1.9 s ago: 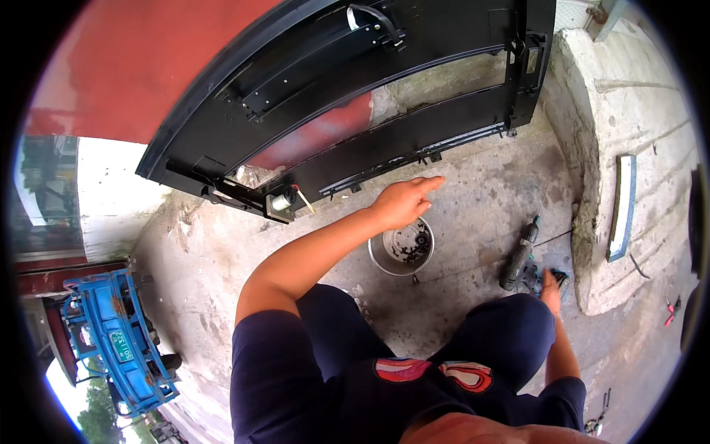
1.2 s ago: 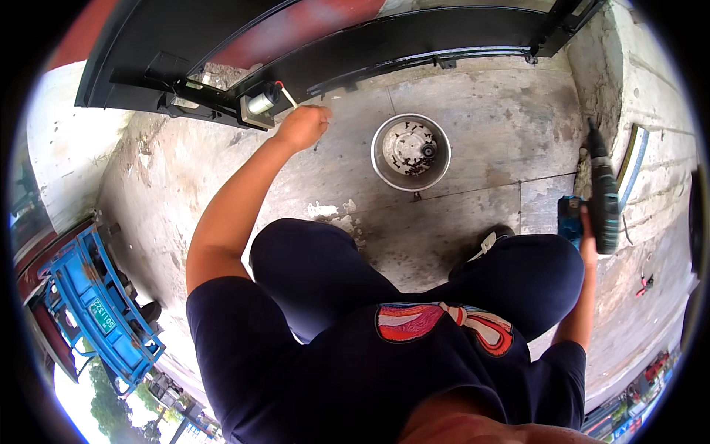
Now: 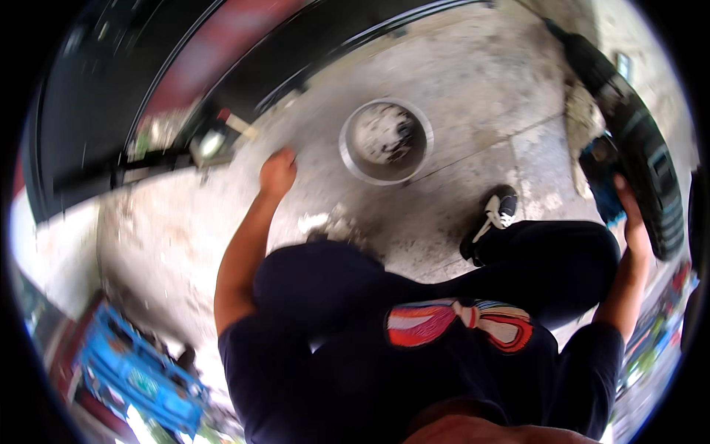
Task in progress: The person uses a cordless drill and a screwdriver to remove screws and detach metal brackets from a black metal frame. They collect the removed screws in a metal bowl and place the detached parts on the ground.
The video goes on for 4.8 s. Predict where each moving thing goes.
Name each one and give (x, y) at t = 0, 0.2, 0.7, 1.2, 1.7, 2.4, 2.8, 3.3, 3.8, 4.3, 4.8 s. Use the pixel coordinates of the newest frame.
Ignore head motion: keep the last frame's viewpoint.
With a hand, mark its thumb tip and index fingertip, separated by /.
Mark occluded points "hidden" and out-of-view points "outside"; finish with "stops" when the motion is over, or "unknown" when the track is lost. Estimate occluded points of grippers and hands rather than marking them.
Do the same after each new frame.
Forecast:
black and teal cordless drill: (632, 144) (649, 165) (587, 134) (544, 78) (569, 149) (591, 137) (447, 148) (367, 159) (330, 189) (299, 212) (338, 192)
left hand: (287, 165)/(287, 161) (331, 148)/(337, 139) (470, 74)/(474, 67) (464, 90)/(466, 84) (480, 54)/(481, 59) (363, 102)/(366, 85) (139, 43)/(167, 4) (139, 42)/(151, 12) (137, 55)/(145, 21) (156, 34)/(188, 7) (139, 46)/(169, 17)
right hand: (621, 177)/(628, 155) (634, 187)/(643, 169) (578, 148)/(581, 139) (543, 91)/(545, 84) (567, 172)/(564, 154) (584, 176)/(591, 139) (456, 193)/(460, 103) (384, 167)/(360, 109) (365, 224)/(352, 127) (326, 267)/(333, 172) (351, 220)/(367, 148)

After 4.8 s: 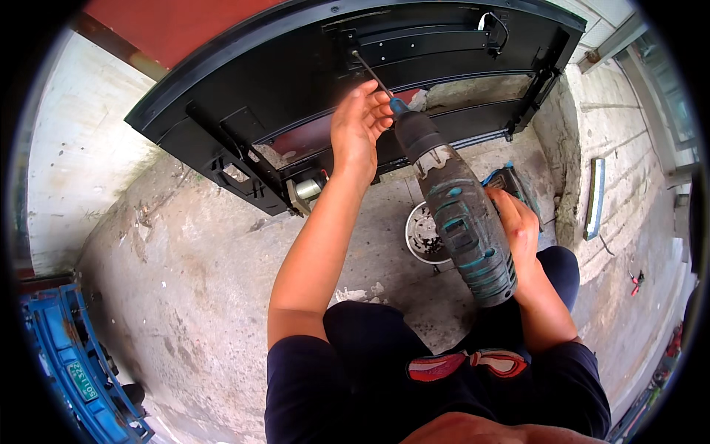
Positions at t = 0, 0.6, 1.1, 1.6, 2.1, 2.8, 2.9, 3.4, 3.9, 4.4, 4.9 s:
black and teal cordless drill: (460, 216) (502, 242) (584, 190) (563, 163) (562, 163) (552, 171) (555, 172) (560, 171) (573, 215) (559, 245) (512, 200)
long black metal plate with short cable: (424, 46) (424, 46) (424, 46) (424, 46) (424, 46) (424, 46) (424, 46) (439, 40) (432, 82) (367, 222) (282, 288)
left hand: (357, 89)/(375, 86) (350, 86)/(372, 88) (487, 89)/(488, 95) (524, 73)/(517, 69) (523, 72)/(517, 66) (489, 70)/(491, 48) (454, 56)/(470, 29) (430, 53)/(446, 27) (413, 102)/(433, 69) (366, 233)/(367, 210) (286, 293)/(280, 278)
right hand: (475, 221)/(482, 194) (504, 250)/(510, 219) (565, 207)/(570, 190) (557, 180)/(559, 160) (553, 178)/(556, 163) (566, 178)/(565, 159) (570, 176)/(565, 160) (566, 176)/(562, 164) (570, 220)/(570, 200) (582, 226)/(564, 228) (525, 216)/(519, 191)

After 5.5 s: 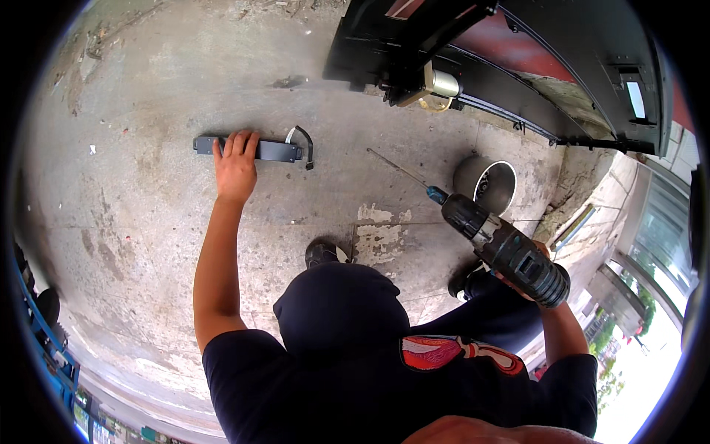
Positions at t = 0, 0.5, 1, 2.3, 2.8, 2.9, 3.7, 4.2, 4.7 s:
black and teal cordless drill: (507, 251) (485, 261) (439, 234) (185, 122) (222, 103) (232, 111) (238, 129) (230, 132) (227, 132)
long black metal plate with short cable: (248, 148) (256, 132) stops
left hand: (249, 155)/(257, 133) (372, 198)/(383, 180) (377, 258)/(395, 220) (177, 160)/(197, 136) (218, 132)/(231, 114) (227, 141)/(240, 121) (240, 159)/(249, 141) (233, 162)/(243, 144) (232, 162)/(242, 145)
right hand: (501, 269)/(499, 245) (474, 277)/(474, 253) (444, 286)/(441, 237) (463, 120)/(443, 123) (452, 84)/(435, 91) (451, 83)/(435, 91) (447, 74)/(429, 84) (449, 71)/(421, 84) (446, 70)/(417, 81)

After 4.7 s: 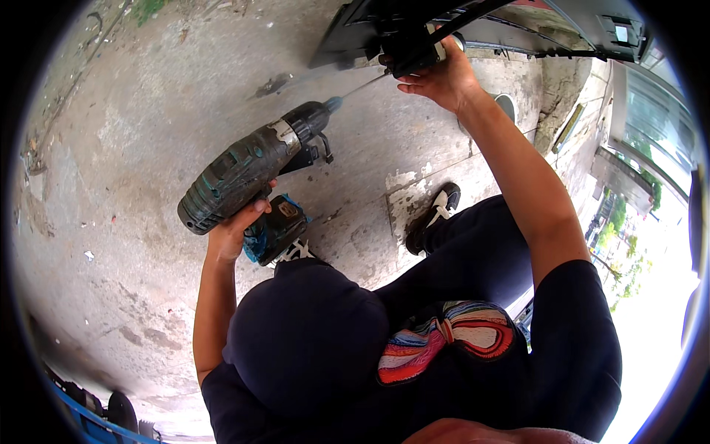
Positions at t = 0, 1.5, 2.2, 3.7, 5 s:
black and teal cordless drill: (242, 174) (246, 177) (329, 174) (371, 167) (387, 191)
left hand: (265, 203)/(264, 179) (264, 211)/(265, 181) (337, 224)/(324, 186) (381, 211)/(365, 157) (383, 220)/(376, 178)
right hand: (440, 31)/(407, 45) (443, 32)/(410, 44) (458, 119)/(444, 120) (473, 171)/(461, 165) (461, 88)/(443, 93)

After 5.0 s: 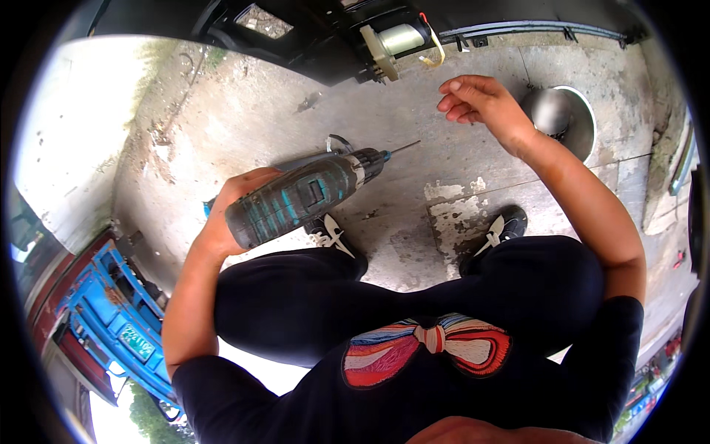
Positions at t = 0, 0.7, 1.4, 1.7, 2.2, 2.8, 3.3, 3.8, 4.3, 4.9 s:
black and teal cordless drill: (302, 198) (285, 197) (272, 169) (267, 160) (256, 142) (262, 130) (261, 127) stops
left hand: (288, 219)/(291, 186) (278, 211)/(283, 186) (272, 194)/(273, 172) (272, 186)/(275, 168) (263, 161)/(272, 149) (266, 145)/(279, 135) (265, 142)/(280, 131) (267, 142)/(282, 131) (262, 132)/(281, 125) (264, 137)/(281, 130)
right hand: (452, 84)/(441, 94) (417, 24)/(425, 42) (423, 22)/(438, 46) (419, 19)/(431, 42) (425, 24)/(433, 41) (431, 24)/(435, 41) (424, 24)/(429, 41) (421, 22)/(438, 40) (424, 26)/(431, 43) (425, 27)/(429, 42)

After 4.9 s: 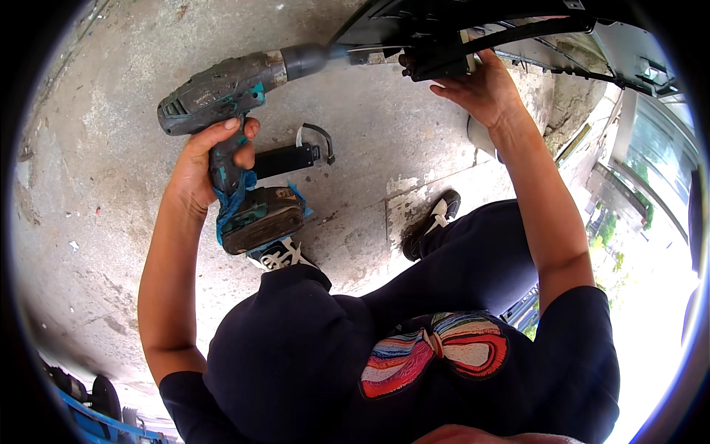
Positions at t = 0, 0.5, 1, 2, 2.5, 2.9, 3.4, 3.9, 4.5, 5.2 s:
black and teal cordless drill: (225, 97) (212, 123) (221, 127) (226, 110) (228, 104) (222, 92) (221, 95) (209, 126) (234, 133) (238, 133)
left hand: (235, 121)/(251, 111) (216, 150)/(237, 133) (235, 166)/(252, 135) (245, 146)/(258, 118) (241, 141)/(257, 119) (234, 127)/(251, 111) (231, 128)/(250, 115) (216, 165)/(239, 140) (247, 175)/(261, 141) (257, 175)/(268, 147)

